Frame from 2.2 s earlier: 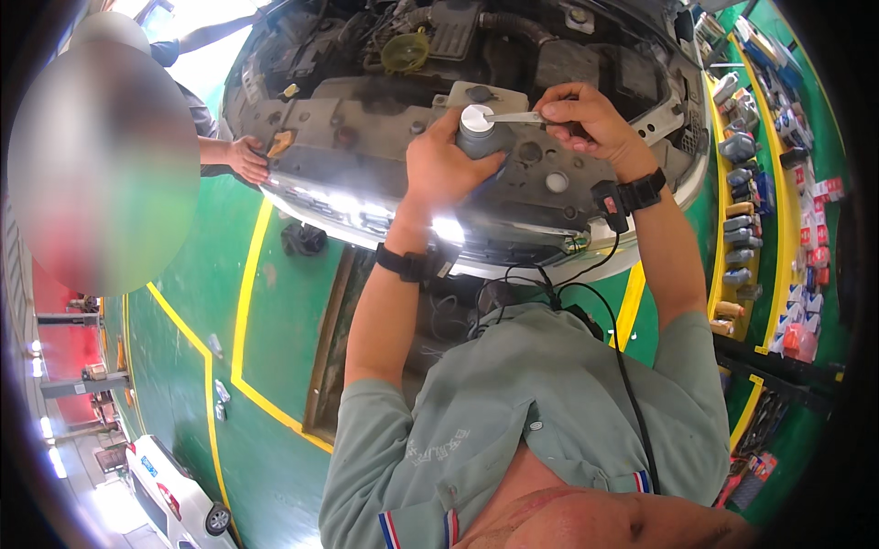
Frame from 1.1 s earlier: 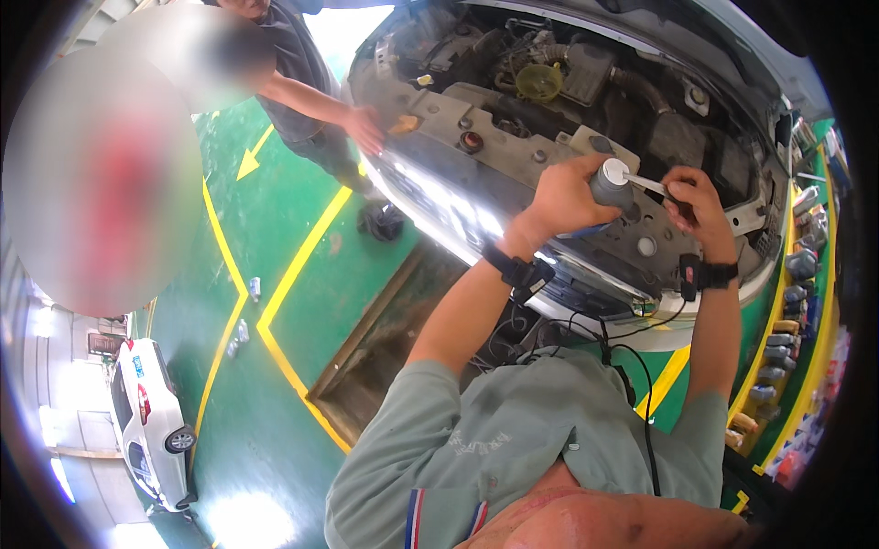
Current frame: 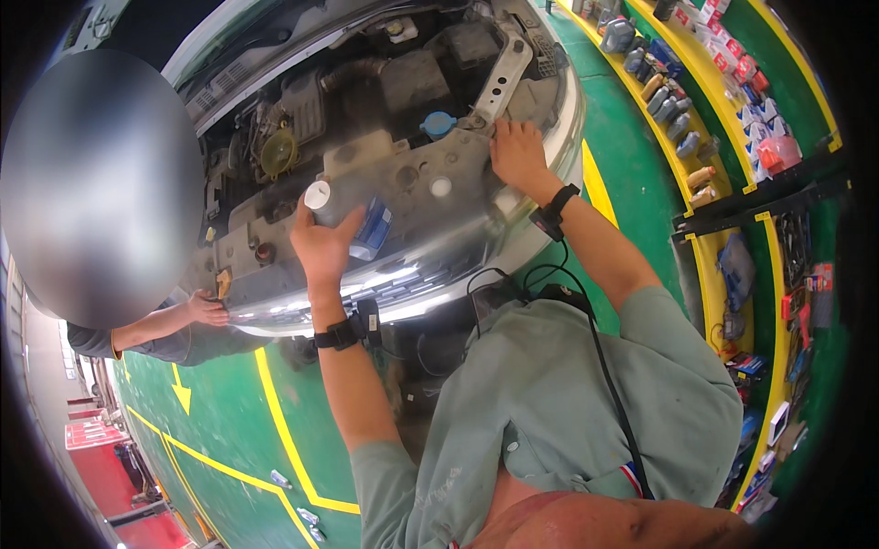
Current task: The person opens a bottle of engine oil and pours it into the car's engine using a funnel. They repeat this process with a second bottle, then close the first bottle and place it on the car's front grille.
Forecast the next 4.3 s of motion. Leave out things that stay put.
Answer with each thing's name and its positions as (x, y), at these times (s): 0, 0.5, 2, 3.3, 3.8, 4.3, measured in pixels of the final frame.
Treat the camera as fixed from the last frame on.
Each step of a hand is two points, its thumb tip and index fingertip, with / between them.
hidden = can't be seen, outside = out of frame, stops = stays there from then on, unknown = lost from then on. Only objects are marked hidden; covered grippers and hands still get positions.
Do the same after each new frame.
scissors with dark red handles: (483, 121) hidden hidden hidden (497, 138) (497, 138)
round silver foil seal: (317, 195) (319, 194) (320, 193) (357, 114) (443, 182) (326, 182)
right hand: (493, 143)/(499, 125) (471, 155)/(442, 89) (341, 198)/(318, 179) (364, 106)/(360, 116) (446, 176)/(444, 171) (344, 176)/(346, 157)

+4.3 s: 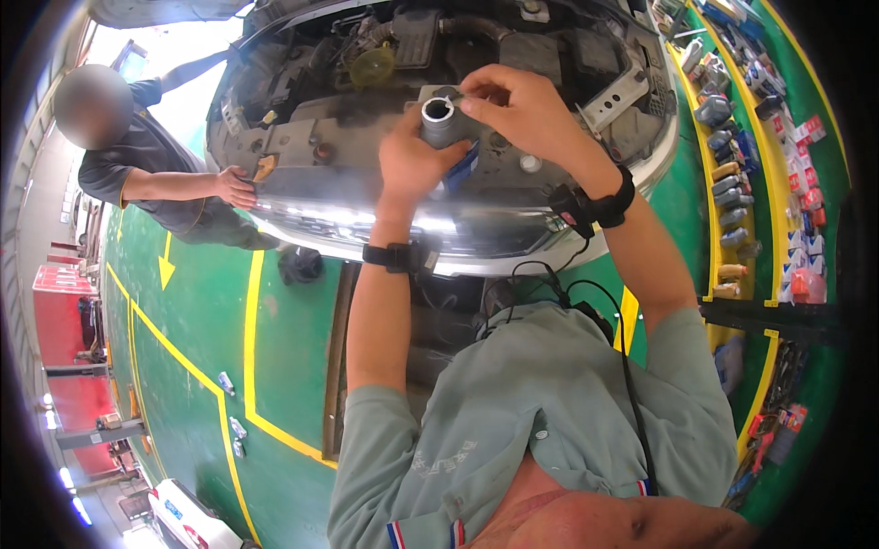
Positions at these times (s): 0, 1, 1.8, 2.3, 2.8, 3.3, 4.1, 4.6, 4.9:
grey engine oil bottle with blue label: (449, 137) (455, 134) (451, 140) (452, 133) (468, 143) (596, 155) (661, 66) (472, 1) (428, 29)
round silver foil seal: (450, 102) (475, 68) (528, 162) (479, 155) (419, 151) stops
left hand: (466, 143)/(439, 110) (470, 141)/(443, 109) (464, 141)/(437, 107) (470, 143)/(432, 107) (488, 161)/(440, 136) (485, 182)/(463, 159) (481, 160)/(464, 137) (417, 167)/(394, 146) (385, 125)/(361, 115)
right hand: (467, 106)/(472, 90) (482, 63)/(490, 86) (537, 158)/(544, 157) (497, 191)/(512, 138) (448, 203)/(490, 119) (557, 191)/(614, 109) (656, 97)/(674, 49) (457, 4)/outside (419, 45)/outside

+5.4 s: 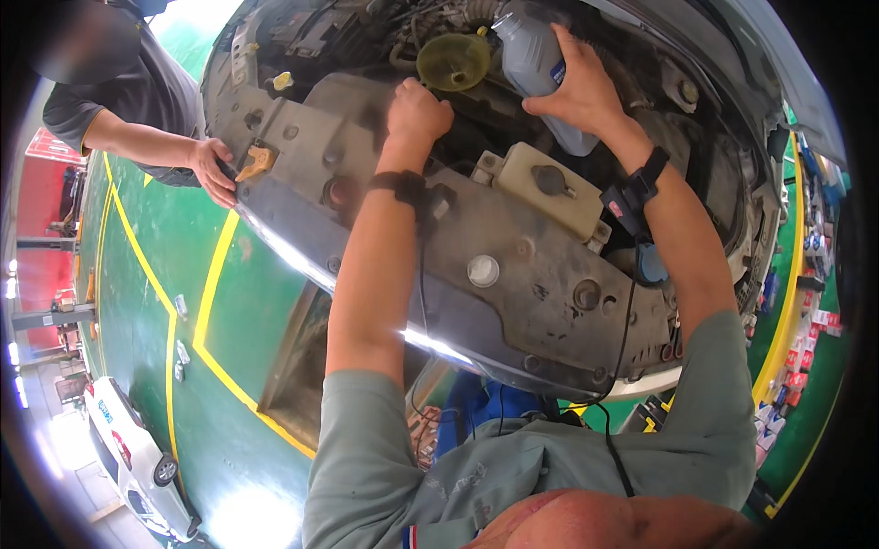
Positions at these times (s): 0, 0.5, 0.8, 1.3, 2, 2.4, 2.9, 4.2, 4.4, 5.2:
grey engine oil bottle with blue label: (541, 71) (522, 77) (517, 80) (516, 87) (575, 128) (576, 132) (579, 135) (568, 120) stops
yellow-green plastic funnel: (453, 60) (452, 63) (451, 63) (458, 79) hidden hidden hidden hidden hidden hidden
left hand: (448, 103)/(413, 85) (442, 95)/(417, 86) (430, 89)/(416, 85) (431, 82)/(414, 77) stops
right hand: (532, 100)/(557, 24) (518, 104)/(530, 34) (515, 106)/(525, 37) (506, 106)/(526, 33) (523, 98)/(539, 25) (522, 98)/(538, 24) (519, 98)/(535, 22) (522, 99)/(532, 23) stops

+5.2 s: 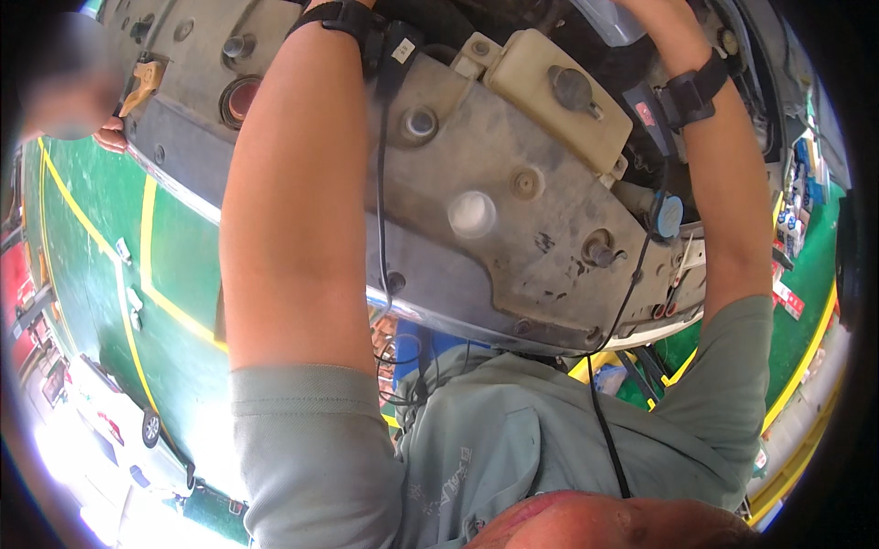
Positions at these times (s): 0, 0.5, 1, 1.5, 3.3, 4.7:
grey engine oil bottle with blue label: (607, 19) (606, 16) (607, 16) (607, 15) outside (751, 116)

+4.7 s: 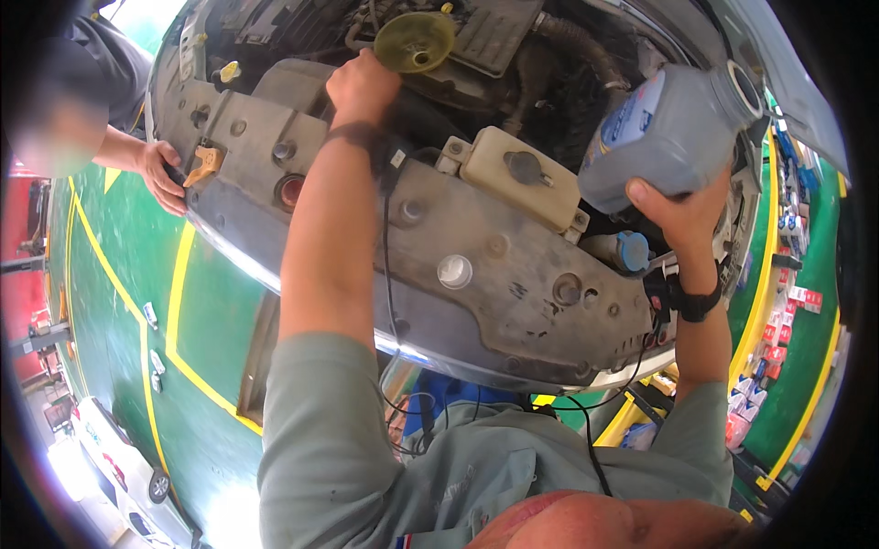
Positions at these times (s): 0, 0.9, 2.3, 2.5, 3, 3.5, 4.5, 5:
grey engine oil bottle with blue label: (662, 135) (690, 348) (611, 358) (607, 346) (597, 343) stops
left hand: (391, 68)/(371, 62) (436, 80)/(381, 21) (381, 392)/(339, 367) (375, 393)/(332, 368) (316, 370)/(311, 366) (332, 409)/(336, 406) (342, 397)/(337, 394) (340, 399)/(335, 398)
right hand: (629, 184)/(692, 105) (624, 362)/(709, 298) (564, 334)/(668, 314) (569, 324)/(661, 314) (571, 316)/(613, 299) (568, 318)/(608, 303) (567, 323)/(606, 307) (563, 333)/(599, 320)

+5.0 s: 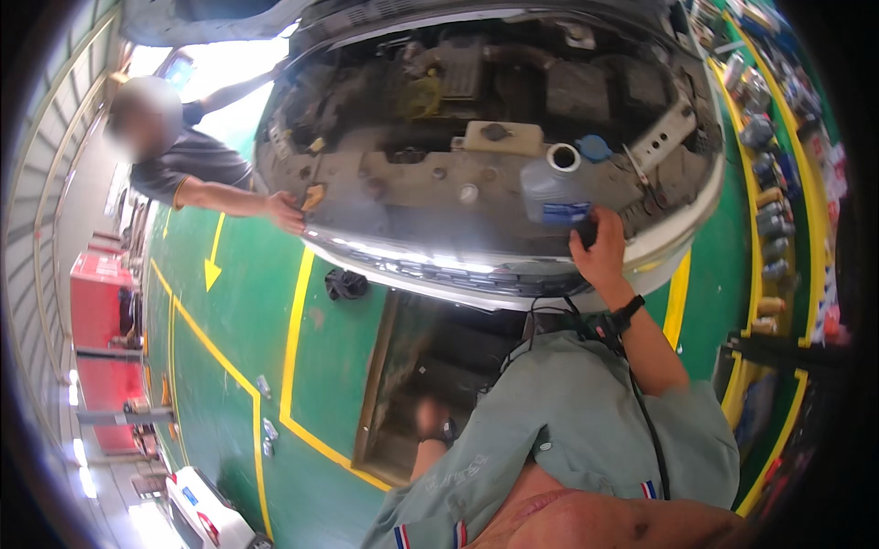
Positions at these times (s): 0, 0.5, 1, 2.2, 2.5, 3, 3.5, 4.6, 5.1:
left hand: (443, 404)/(439, 404) (434, 402)/(431, 404) (451, 427)/(447, 431) (488, 468)/(489, 465) (488, 465)/(494, 465) (497, 472)/(500, 471) (482, 464)/(490, 464) (496, 475)/(499, 472) (491, 480)/(496, 475)
right hand: (577, 233)/(592, 206) (574, 234)/(584, 211) (570, 250)/(582, 249) (479, 266)/(487, 263) (442, 240)/(442, 223) (448, 236)/(449, 203) (448, 241)/(446, 205) (453, 232)/(454, 197) (450, 232)/(451, 196)

